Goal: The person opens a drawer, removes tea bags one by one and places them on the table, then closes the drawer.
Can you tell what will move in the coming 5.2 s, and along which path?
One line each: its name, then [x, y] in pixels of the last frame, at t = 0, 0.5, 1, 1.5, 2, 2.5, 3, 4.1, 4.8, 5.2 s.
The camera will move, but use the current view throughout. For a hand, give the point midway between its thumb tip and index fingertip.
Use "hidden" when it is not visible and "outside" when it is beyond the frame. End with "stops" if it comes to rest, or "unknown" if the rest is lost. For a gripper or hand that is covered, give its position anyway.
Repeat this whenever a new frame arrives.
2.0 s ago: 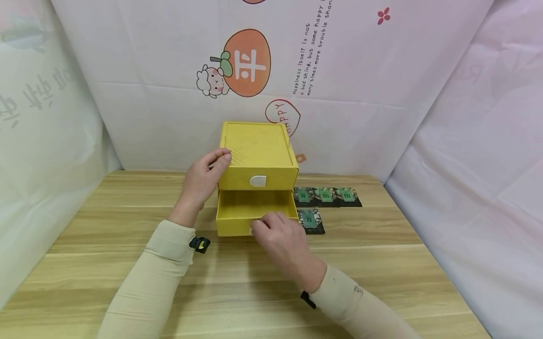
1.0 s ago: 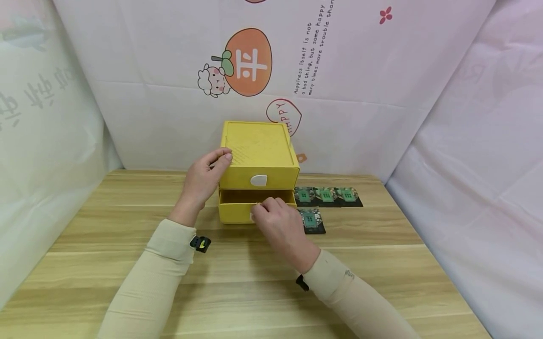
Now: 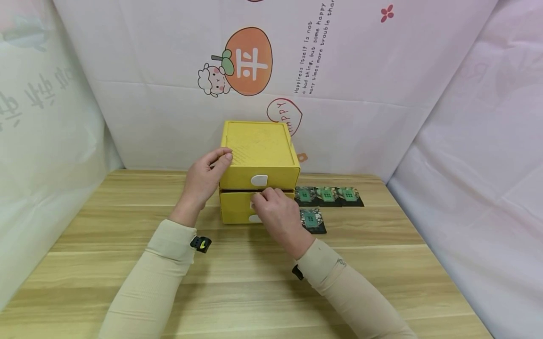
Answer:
right hand: [259, 200] [260, 198] [260, 196] [259, 196] [259, 209] [261, 215] [261, 217] [263, 219] [262, 225] [263, 229]

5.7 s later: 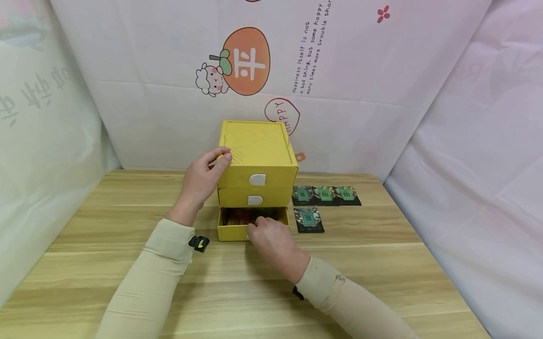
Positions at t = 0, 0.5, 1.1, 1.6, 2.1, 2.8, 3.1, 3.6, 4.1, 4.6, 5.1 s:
yellow drawer with white handle: [246, 227] [246, 231] [249, 233] [252, 236] [253, 238] stops
right hand: [261, 231] [262, 236] [265, 244] [266, 250] [264, 257] [266, 262] [264, 264] [262, 267] [262, 267] [262, 265] [258, 243]

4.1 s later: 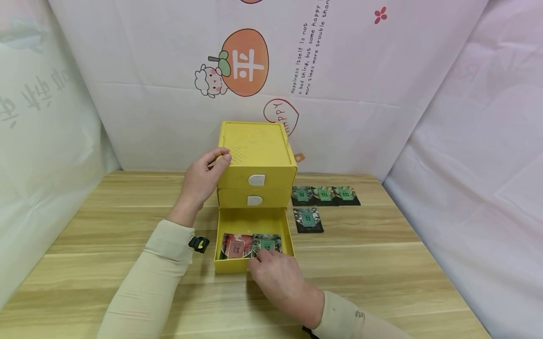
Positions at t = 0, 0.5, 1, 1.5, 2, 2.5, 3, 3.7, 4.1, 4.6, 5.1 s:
right hand: [262, 267] [262, 265] [258, 243] [261, 227] [261, 234] [267, 245] [271, 247] [272, 249] [274, 248] stops

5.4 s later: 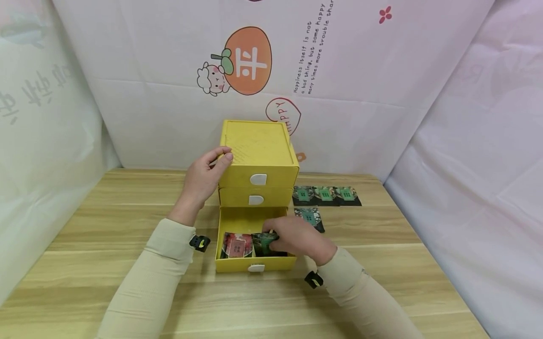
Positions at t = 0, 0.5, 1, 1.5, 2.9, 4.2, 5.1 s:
green tea bag: [268, 243] [270, 235] [279, 224] [299, 208] [333, 198] [334, 216] [335, 219]
right hand: [272, 241] [274, 230] [285, 217] [311, 205] [347, 197] [346, 215] [348, 218]

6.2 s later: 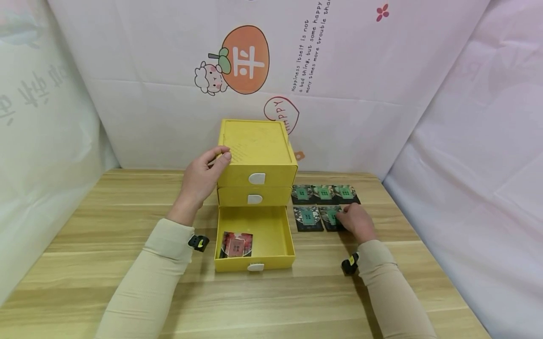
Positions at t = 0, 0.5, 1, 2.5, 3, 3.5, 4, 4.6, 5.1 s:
right hand: [347, 218] [348, 209] [343, 195] [282, 216] [268, 227] [259, 234] [253, 236] [250, 240] [250, 243]

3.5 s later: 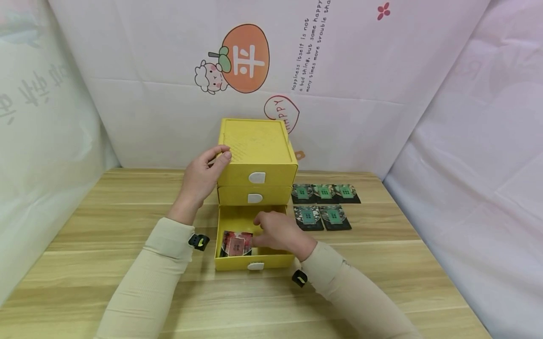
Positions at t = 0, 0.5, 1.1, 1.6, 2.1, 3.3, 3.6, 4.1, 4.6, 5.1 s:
red tea bag: [237, 244] [237, 244] [236, 242] [234, 240] [234, 240] [233, 240] [239, 234] [253, 219] [268, 207] [295, 189]
right hand: [258, 233] [253, 235] [249, 239] [250, 242] [250, 239] [246, 245] [250, 235] [262, 217] [278, 205] [308, 187]

